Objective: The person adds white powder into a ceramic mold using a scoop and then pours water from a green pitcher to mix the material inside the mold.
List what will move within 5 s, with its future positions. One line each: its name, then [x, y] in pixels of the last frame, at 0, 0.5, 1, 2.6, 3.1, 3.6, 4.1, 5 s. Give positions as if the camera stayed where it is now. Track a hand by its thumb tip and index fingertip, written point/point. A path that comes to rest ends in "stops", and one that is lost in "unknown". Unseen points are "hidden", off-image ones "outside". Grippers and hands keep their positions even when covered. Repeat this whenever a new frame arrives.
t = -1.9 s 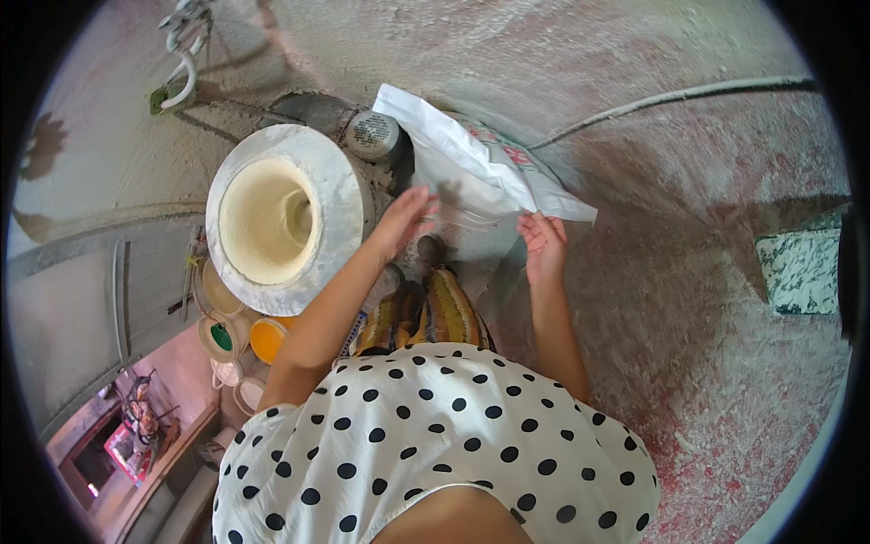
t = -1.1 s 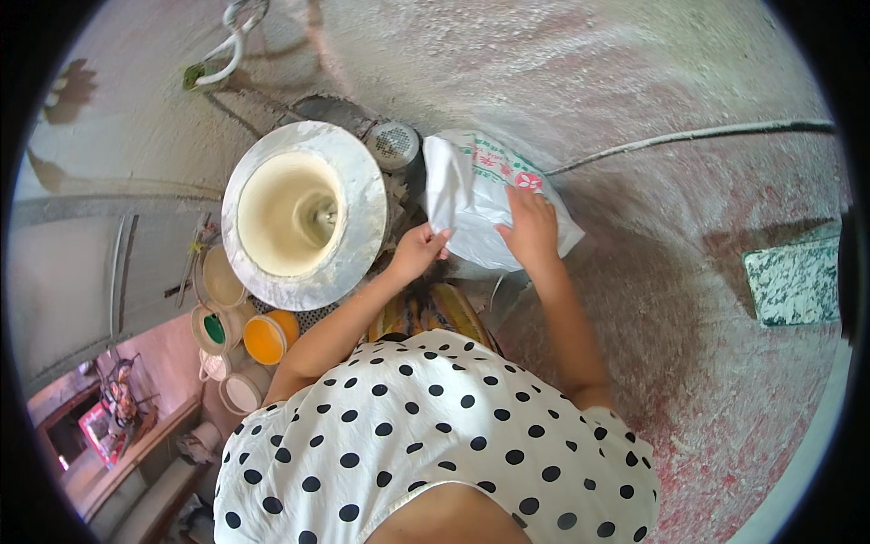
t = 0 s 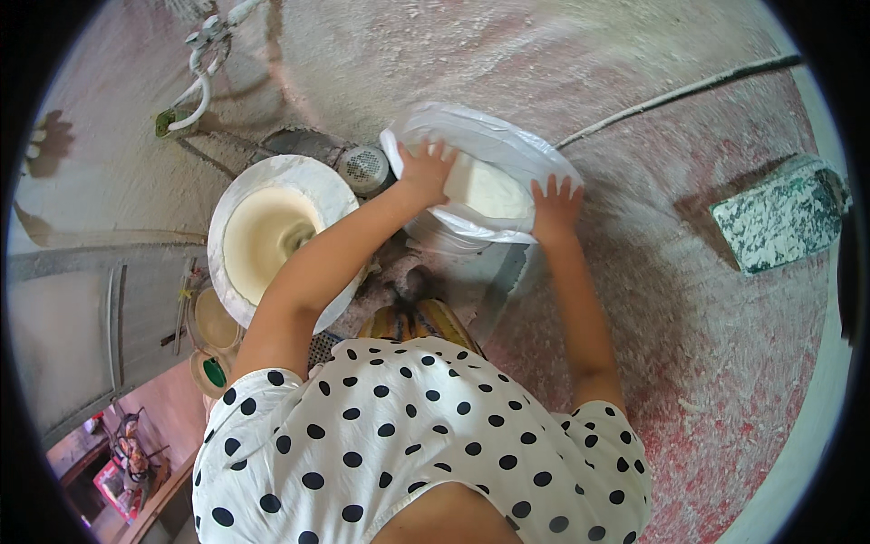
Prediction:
white powder sack: [483, 180] [468, 180] [458, 189] [473, 184] [474, 193] [464, 190] [463, 185] [461, 196]
green powder-crusted scoop: [780, 215] [780, 215] [767, 205] [487, 192] [482, 202] [463, 195] [469, 180] [483, 191]
left hand: [442, 190]/[452, 157] [462, 245]/[473, 242] [483, 288]/[496, 290] [437, 253]/[450, 241] [443, 265]/[456, 253] [469, 265]/[474, 253] [440, 256]/[465, 230] [400, 225]/[406, 212]
right hand: [538, 208]/[539, 184] [519, 241]/[517, 237] [806, 200]/[822, 163] [509, 204]/[511, 201] [490, 220]/[488, 221] [470, 213]/[466, 223] [474, 213]/[468, 216] [513, 236]/[506, 238]

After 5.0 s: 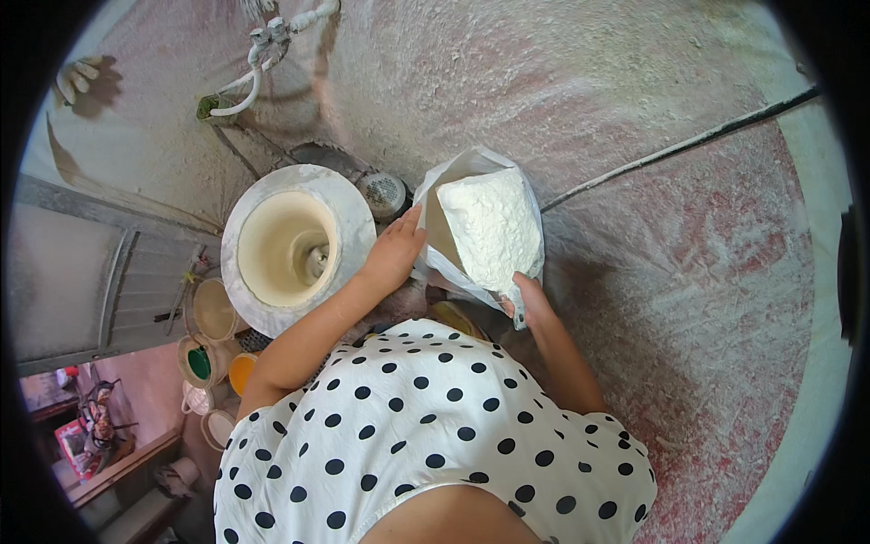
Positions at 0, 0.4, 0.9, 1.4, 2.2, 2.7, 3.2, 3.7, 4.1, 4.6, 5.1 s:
white powder sack: [469, 231] [454, 252] [452, 249] [452, 249] [452, 249] [452, 249] [452, 249] [452, 249] [476, 227] [479, 225] [484, 237]
green powder-crusted scoop: [489, 228] [491, 219] [338, 201] [273, 237] [263, 246] [262, 247] [263, 221] [482, 145] [484, 196] [485, 224] [495, 247]
left hand: [410, 248]/[417, 237] [399, 255]/[416, 230] [334, 382]/[326, 367] [377, 440]/[371, 435] [362, 424]/[356, 420] [359, 421]/[353, 416] [350, 416]/[346, 410] [333, 325]/[336, 313] [431, 273]/[442, 255] [434, 278]/[435, 268] [444, 290]/[448, 281]
right hand: [512, 274]/[505, 275] [526, 266]/[516, 274] [393, 207]/[398, 221] [292, 207]/[303, 201] [271, 208]/[282, 206] [263, 214]/[273, 207] [292, 197]/[291, 181] [542, 194]/[540, 199] [519, 217]/[525, 202] [517, 236]/[519, 227] [511, 271]/[513, 273]

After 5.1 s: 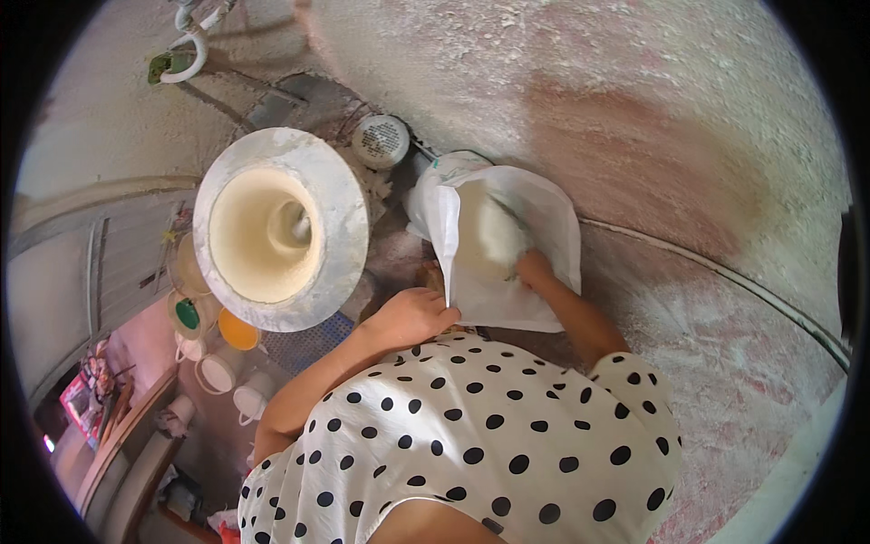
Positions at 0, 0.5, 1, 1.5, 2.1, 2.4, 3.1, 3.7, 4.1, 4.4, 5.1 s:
white powder sack: [498, 245] [484, 224] [494, 227] [493, 232] [484, 228] [463, 239] [456, 256] stops
green powder-crusted scoop: [507, 226] [493, 214] [491, 232] [493, 212] [498, 238] [506, 244] [269, 225] [238, 245] [223, 242] [214, 236] [485, 195]
left hand: [442, 324]/[448, 317] [460, 322]/[455, 315] [459, 322]/[459, 312] [453, 310]/[446, 301] [421, 272]/[419, 225] [412, 262]/[394, 213] [333, 376]/[331, 368] [351, 385]/[350, 380] [334, 372]/[334, 367] [331, 376]/[330, 371] [319, 331]/[319, 330]
right hand: [519, 258]/[521, 258] [490, 250]/[484, 256] [493, 272]/[483, 271] [501, 255]/[492, 257] [513, 289]/[506, 291] [534, 304]/[523, 308] [318, 213]/[332, 227] [243, 219]/[257, 212] [225, 222]/[235, 207] [234, 222]/[242, 215] [560, 280]/[557, 281]

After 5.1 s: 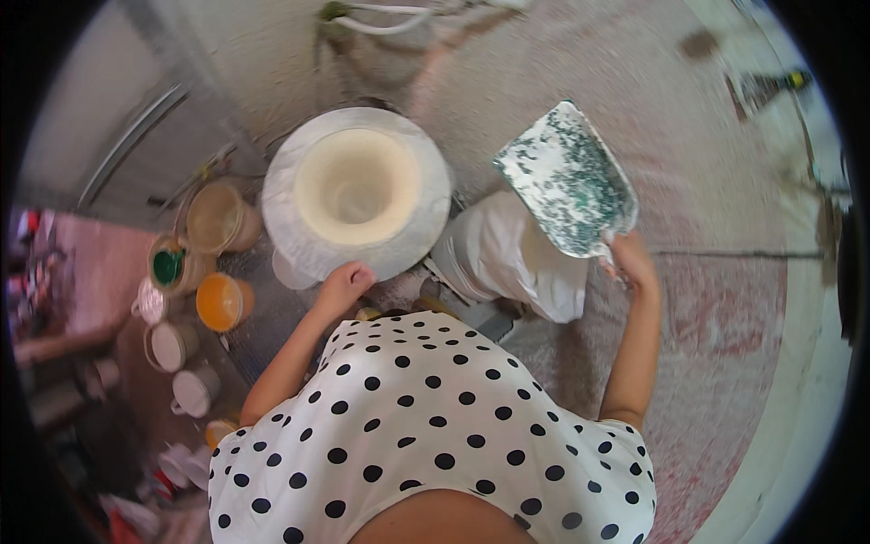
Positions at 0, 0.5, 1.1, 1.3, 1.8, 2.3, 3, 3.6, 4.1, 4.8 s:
white powder sack: [510, 256] [533, 238] [539, 243] [537, 248] [541, 252] [534, 250] [537, 248] [529, 248] [504, 249] [504, 249]
green powder-crusted scoop: [568, 180] [526, 211] [506, 241] [511, 254] [509, 267] [497, 263] [514, 236] [531, 247] [548, 242] [366, 164]
left hand: [373, 279]/[369, 281] [514, 222]/[496, 224] [525, 231]/[512, 238] [530, 244]/[514, 250] [537, 253]/[525, 256] [530, 255]/[518, 258] [530, 252]/[515, 255] [499, 230]/[524, 212] [449, 213]/[443, 178] [330, 390]/[322, 388]
right hand: [604, 233]/[599, 239] [536, 230]/[536, 231] [520, 252]/[521, 253] [523, 267]/[522, 268] [522, 283]/[522, 283] [492, 282]/[487, 287] [514, 268]/[504, 269] [537, 290]/[528, 291] [569, 292]/[556, 299] [412, 159]/[421, 163]

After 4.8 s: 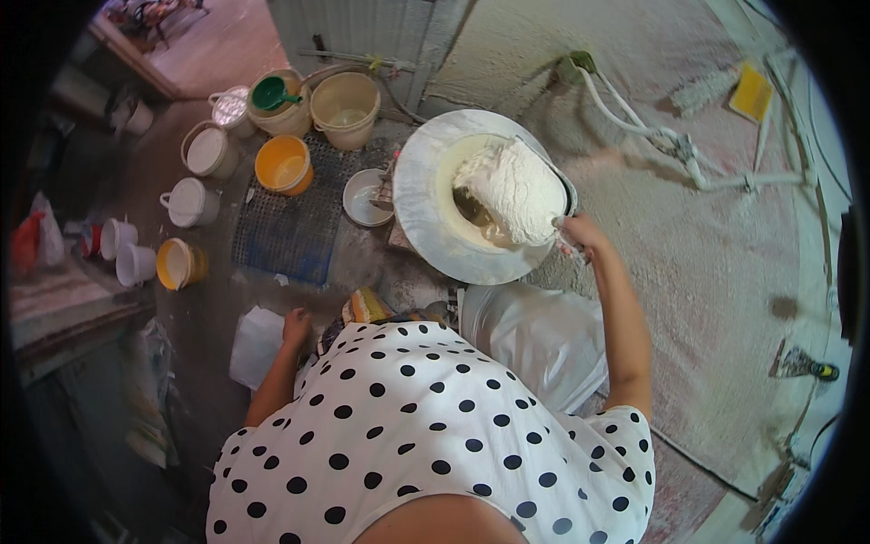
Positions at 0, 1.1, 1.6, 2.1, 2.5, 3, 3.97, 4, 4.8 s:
white powder sack: [540, 340] [540, 340] [540, 340] [540, 340] [566, 358] [567, 363] [575, 362] [574, 362] [572, 372]
green powder-crusted scoop: [521, 190] [501, 168] [546, 189] [603, 384] [565, 321] [530, 329] [516, 346] [512, 342] [524, 329]
left hand: [308, 315]/[302, 308] [311, 311]/[310, 307] [313, 285]/[312, 283] [549, 308]/[535, 302] [584, 325]/[570, 319] [585, 339]/[569, 335] [584, 346]/[572, 343] [583, 346]/[571, 343] [568, 367]/[556, 358]
right hand: [555, 220]/[555, 228] [550, 189]/[554, 188] [573, 238]/[580, 235] [601, 429]/[597, 429] [555, 328]/[557, 328] [528, 341]/[525, 343] [509, 366]/[506, 368] [507, 364]/[503, 366] [503, 344]/[496, 344]

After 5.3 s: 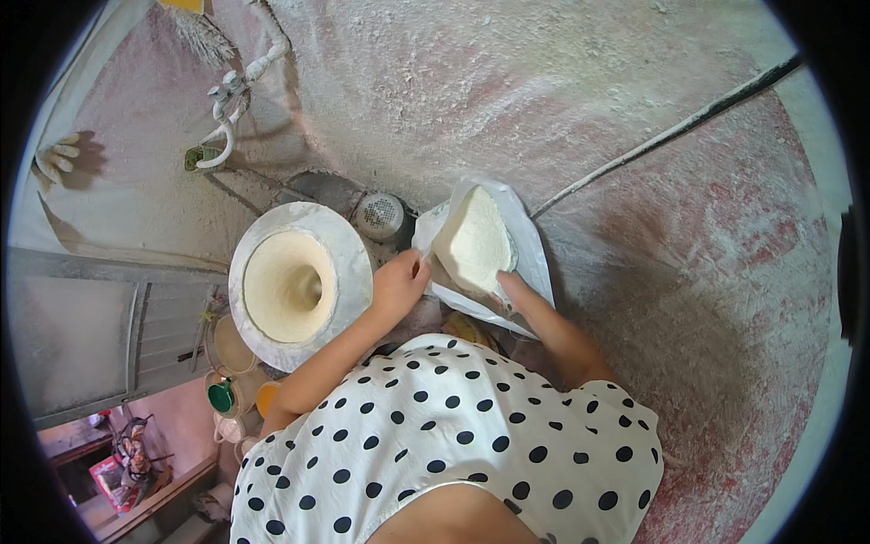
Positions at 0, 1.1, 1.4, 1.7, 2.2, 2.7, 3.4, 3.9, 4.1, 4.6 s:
white powder sack: [483, 254] [434, 284] [434, 284] [434, 284] [434, 284] [434, 284] [434, 284] [434, 284] [465, 253] [478, 254]
green powder-crusted scoop: [477, 241] [420, 231] [296, 261] [275, 280] [266, 278] [265, 279] [275, 248] [494, 184] [507, 260] [523, 252]
left hand: [427, 265]/[421, 268] [324, 369]/[310, 351] [356, 435]/[346, 429] [390, 453]/[385, 452] [376, 438]/[371, 434] [379, 440]/[378, 436] [351, 430]/[348, 425] [370, 329]/[377, 328] [433, 307]/[448, 279] [480, 311]/[472, 297]
right hand: [494, 273]/[486, 273] [473, 264]/[470, 283] [341, 249]/[349, 260] [290, 250]/[302, 244] [269, 244]/[281, 238] [268, 249]/[273, 239] [311, 237]/[320, 232] [556, 224]/[561, 228] [547, 256]/[553, 254] [576, 257]/[576, 259]

